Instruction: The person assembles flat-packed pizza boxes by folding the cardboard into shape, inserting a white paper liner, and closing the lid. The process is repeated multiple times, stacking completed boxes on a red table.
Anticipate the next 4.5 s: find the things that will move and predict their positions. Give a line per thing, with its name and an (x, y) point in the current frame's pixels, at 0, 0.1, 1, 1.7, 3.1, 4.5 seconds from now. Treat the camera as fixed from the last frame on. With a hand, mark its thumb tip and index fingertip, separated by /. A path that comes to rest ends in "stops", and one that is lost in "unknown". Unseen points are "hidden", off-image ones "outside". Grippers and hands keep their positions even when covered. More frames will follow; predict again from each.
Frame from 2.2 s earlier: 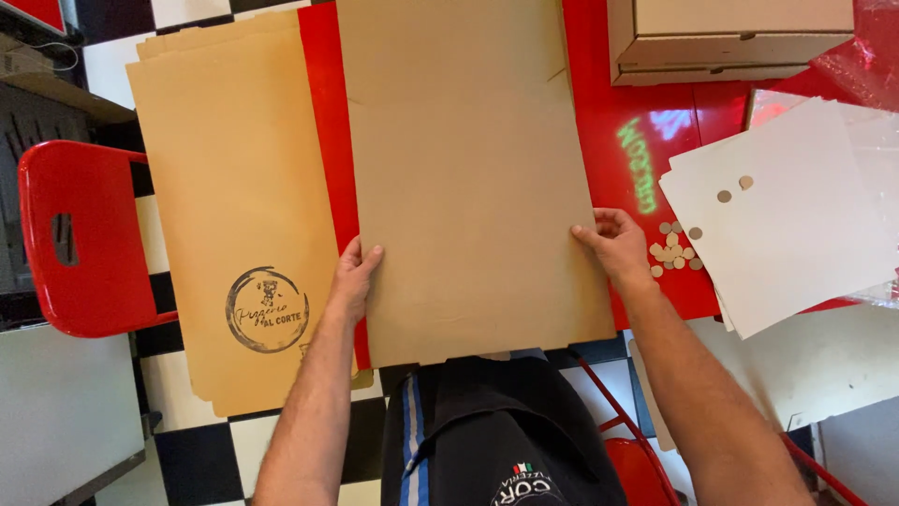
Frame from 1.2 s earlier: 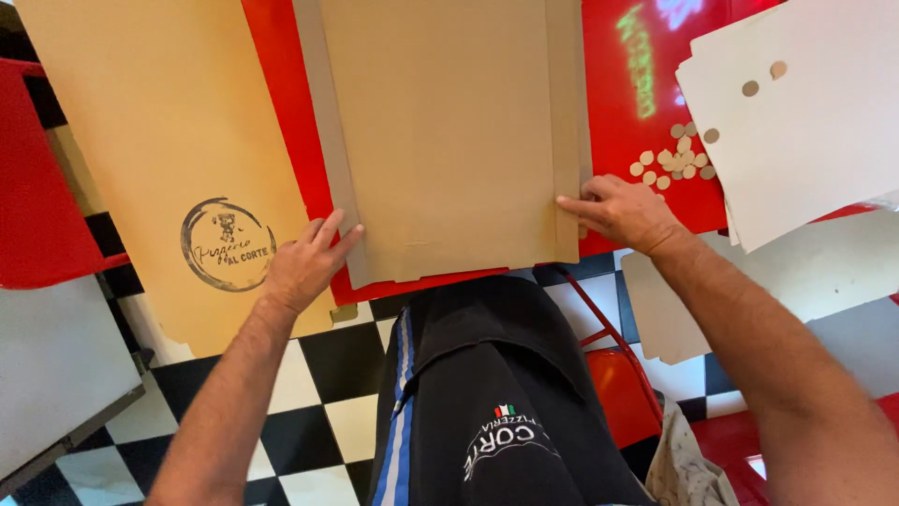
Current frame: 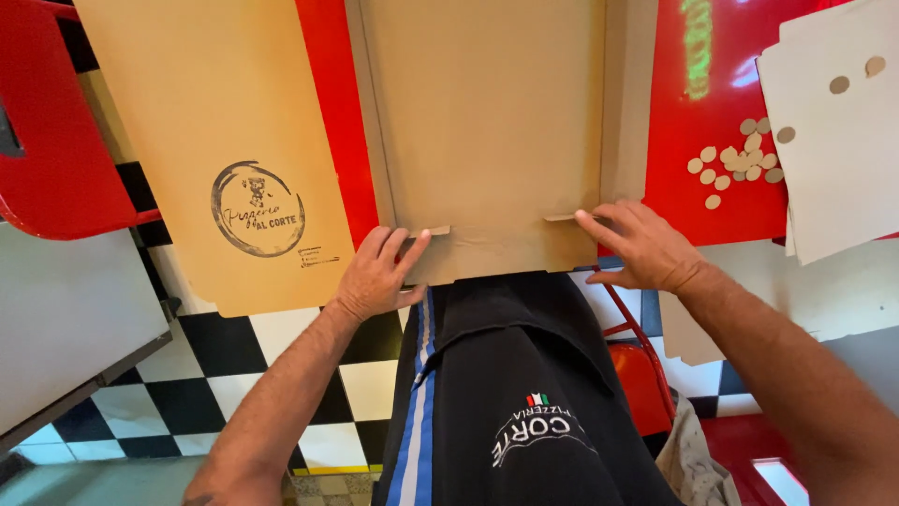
brown cardboard pizza box: (485, 119) (485, 118) (490, 98) (486, 90) outside outside
white paper liner: (843, 134) (843, 134) (843, 134) (843, 134) (843, 134) (878, 114)
left hand: (419, 286)/(426, 229) (420, 287)/(425, 231) (433, 240)/(440, 221) (421, 231)/(441, 221) (422, 230)/(435, 218) (889, 268)/(881, 234)
right hand: (592, 278)/(578, 213) (592, 275)/(578, 212) (550, 234)/(559, 203) (557, 221)/(547, 208) (612, 155)/(611, 149) (862, 248)/(846, 243)

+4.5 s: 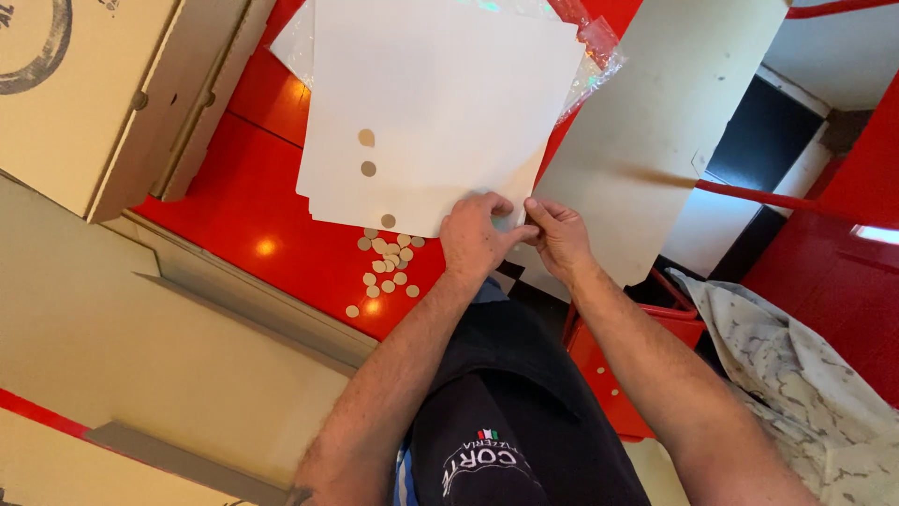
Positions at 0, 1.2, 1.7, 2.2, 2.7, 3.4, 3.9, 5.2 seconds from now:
brown cardboard pizza box: (148, 358) (148, 358) (148, 358) (148, 358) (148, 358) (152, 361) (157, 341) (172, 378)
white paper liner: (438, 112) (321, 174) (292, 345) (295, 332) (300, 343) (332, 367) stops
left hand: (532, 234)/(505, 213) (228, 404)/(221, 397) outside (249, 500)/outside outside (131, 429)/(157, 440) (69, 408)/(52, 411) (167, 447)/(159, 439)
right hand: (533, 202)/(523, 206) (333, 208)/(330, 186) (259, 341)/(266, 332) (239, 366)/(254, 343) (231, 370)/(234, 346) (164, 341)/(180, 329) (125, 255)/(125, 216) (190, 353)/(171, 337)

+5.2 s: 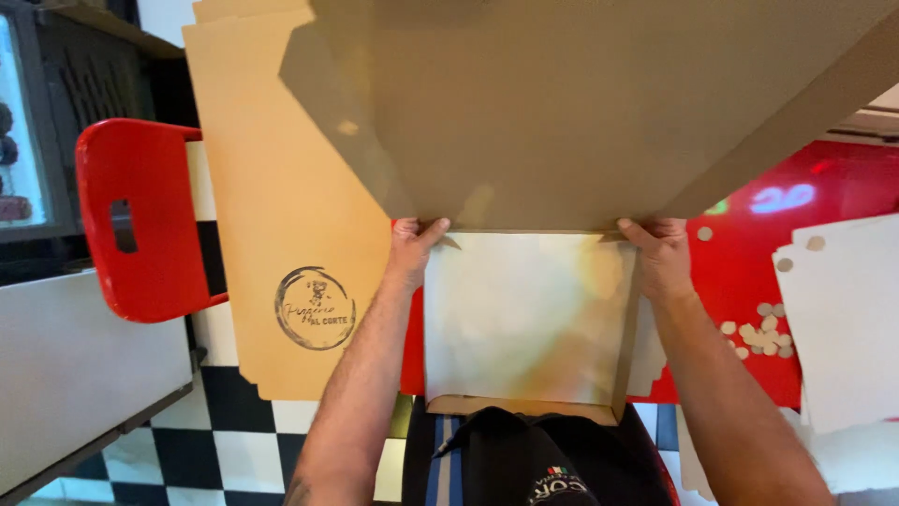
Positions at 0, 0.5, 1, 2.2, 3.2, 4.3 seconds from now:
brown cardboard pizza box: (534, 197) (558, 354) (570, 336) (536, 293) (571, 253) outside
brown cardboard pizza box: hidden (557, 113) (557, 113) (557, 113) (557, 113) (532, 154)
left hand: (448, 222)/(444, 206) (419, 258)/(412, 239) (420, 302)/(413, 264) (468, 416)/(454, 334) (470, 370)/(456, 340) (443, 292)/(409, 271)
right hand: (621, 223)/(630, 199) (677, 261)/(672, 235) (717, 317)/(718, 268) (608, 431)/(636, 339) (711, 354)/(698, 317) (627, 322)/(666, 292)

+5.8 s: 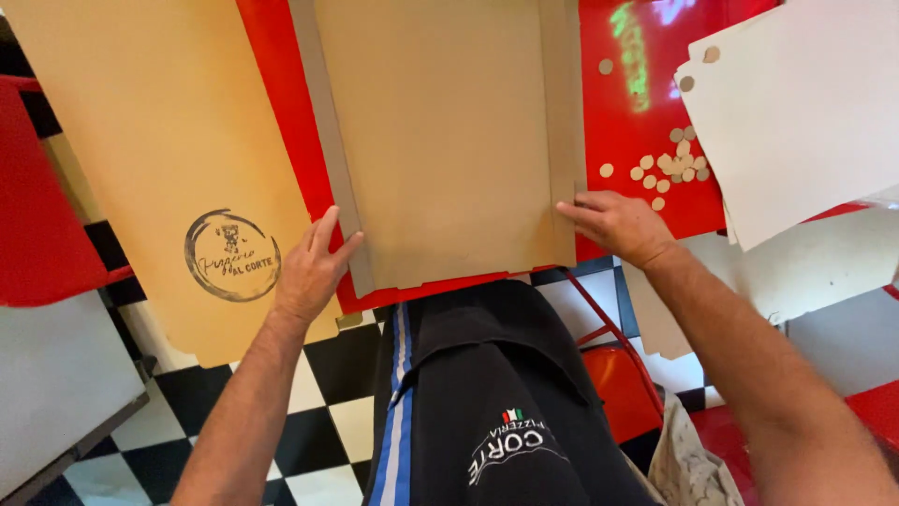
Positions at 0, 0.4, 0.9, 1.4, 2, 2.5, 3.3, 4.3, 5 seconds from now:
brown cardboard pizza box: (447, 126) (439, 132) (446, 136) (443, 136) (446, 119) (448, 119) (446, 120) outside outside
white paper liner: (801, 119) (801, 119) (801, 119) (801, 119) (801, 119) (801, 119) (801, 119) (801, 119) (784, 100)
left hand: (337, 251)/(357, 231) (354, 255)/(362, 240) (370, 266)/(386, 250) (407, 313)/(401, 261) (389, 252)/(380, 234) (421, 259)/(424, 241) (408, 263)/(408, 257) (763, 232)/(761, 216) (812, 233)/(811, 205)
right hand: (577, 221)/(561, 200) (563, 221)/(555, 206) (566, 229)/(535, 220) (566, 281)/(541, 228) (556, 220)/(550, 196) (526, 241)/(523, 218) (485, 260)/(493, 243) (791, 236)/(780, 245) (792, 225)/(775, 221)

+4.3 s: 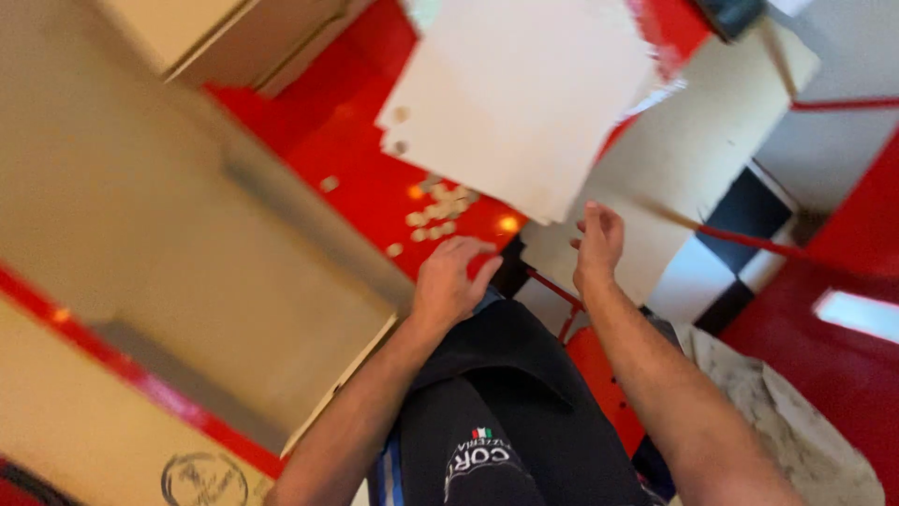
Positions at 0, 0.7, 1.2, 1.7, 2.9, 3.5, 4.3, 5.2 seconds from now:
brown cardboard pizza box: (176, 246) (176, 246) (176, 246) (176, 246) (176, 246) (176, 246) (176, 246) (206, 250)
white paper liner: (520, 91) (502, 99) (503, 100) (501, 104) (268, 136) (298, 293) (310, 302) (343, 323)
left hand: (498, 262)/(490, 250) (587, 197)/(569, 176) (587, 189)/(573, 179) (587, 190)/(572, 180) (150, 338)/(168, 334) (229, 436)/(236, 435) (222, 410)/(202, 427) (76, 317)/(72, 323)
right hand: (586, 200)/(593, 206) (584, 188)/(573, 190) (584, 187)/(571, 190) (582, 190)/(570, 192) (396, 171)/(385, 152) (343, 298)/(357, 287) (320, 292)/(340, 281) (176, 170)/(185, 157)

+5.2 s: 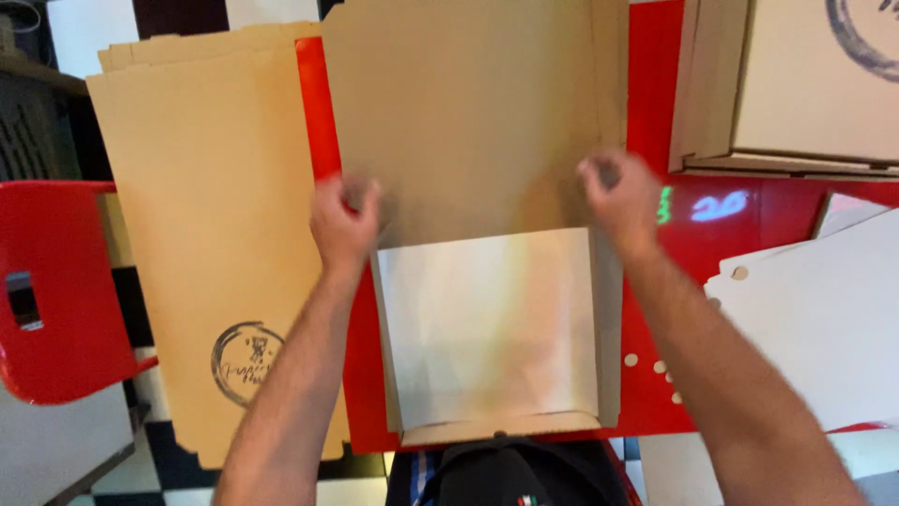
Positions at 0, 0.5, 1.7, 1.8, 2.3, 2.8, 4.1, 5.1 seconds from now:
brown cardboard pizza box: (480, 211) (474, 221) (481, 259) (485, 251) (525, 409) (535, 377) (492, 365) (502, 351)
left hand: (377, 190)/(359, 185) (374, 173)/(360, 129) (391, 281)/(378, 251) (393, 282)/(380, 258) (363, 297)/(353, 273) (373, 359)/(365, 323) (432, 504)/(407, 409) (394, 442)/(387, 404)
right hand: (582, 167)/(591, 160) (564, 154)/(578, 115) (578, 254)/(584, 225) (580, 253)/(584, 228) (632, 283)/(622, 255) (669, 378)/(678, 295) (588, 485)/(601, 389) (608, 422)/(595, 392)

